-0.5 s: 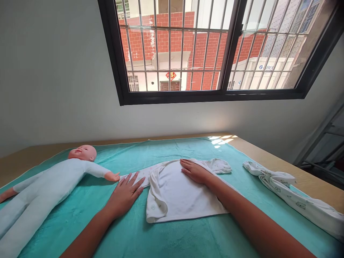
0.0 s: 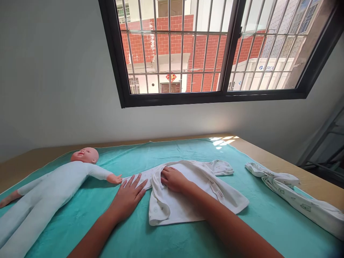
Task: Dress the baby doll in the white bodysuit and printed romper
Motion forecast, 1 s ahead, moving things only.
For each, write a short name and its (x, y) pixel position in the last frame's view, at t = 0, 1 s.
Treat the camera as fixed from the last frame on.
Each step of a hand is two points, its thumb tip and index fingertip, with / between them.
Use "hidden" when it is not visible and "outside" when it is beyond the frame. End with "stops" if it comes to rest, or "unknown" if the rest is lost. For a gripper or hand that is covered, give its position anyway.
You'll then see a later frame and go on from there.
right hand: (160, 178)/(158, 175) (199, 204)/(193, 186)

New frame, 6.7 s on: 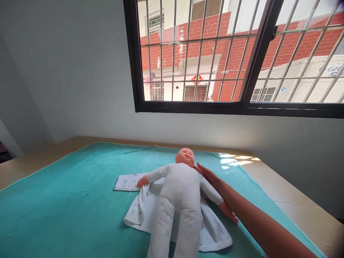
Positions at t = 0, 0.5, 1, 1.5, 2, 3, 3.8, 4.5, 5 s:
baby doll with white cloth body: (181, 188) (170, 185) (169, 190) (172, 189) (172, 189) (178, 196) (180, 189) (173, 189) (168, 189)
white long-sleeved baby bodysuit: (152, 206) (152, 206) (152, 206) (145, 190) (149, 191) (148, 197) (151, 190) (148, 183) (143, 184)

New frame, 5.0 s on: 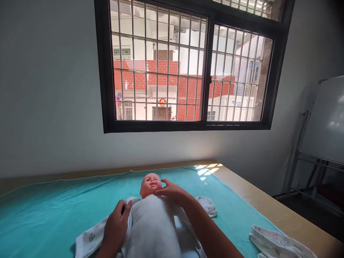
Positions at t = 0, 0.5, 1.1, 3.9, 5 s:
baby doll with white cloth body: (153, 225) (151, 230) (154, 231) (161, 239) (167, 225)
white long-sleeved baby bodysuit: (128, 229) (119, 249) (125, 248) (153, 242) (182, 243)
left hand: (131, 201)/(127, 214) (137, 206)/(133, 213) (133, 233)/(136, 225) (156, 219)/(159, 208) (193, 235)/(198, 225)
right hand: (156, 194)/(159, 182) (153, 196)/(156, 190) (154, 196)/(157, 191) (154, 198)/(155, 195) (189, 214)/(190, 212)

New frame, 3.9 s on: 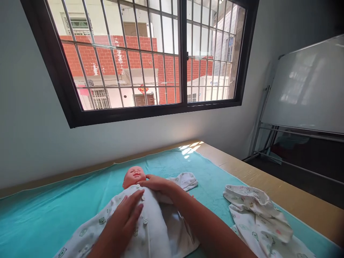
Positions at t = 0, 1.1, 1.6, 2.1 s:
baby doll with white cloth body: (149, 219) (153, 206) stops
white long-sleeved baby bodysuit: (137, 226) (167, 216) (174, 213) (176, 212)
left hand: (140, 204)/(144, 193) (177, 207)/(183, 198) (170, 197)/(177, 193) (177, 183)/(175, 184)
right hand: (138, 185)/(140, 182) (175, 191)/(176, 188) (176, 183)/(177, 183) (183, 211)/(182, 206)

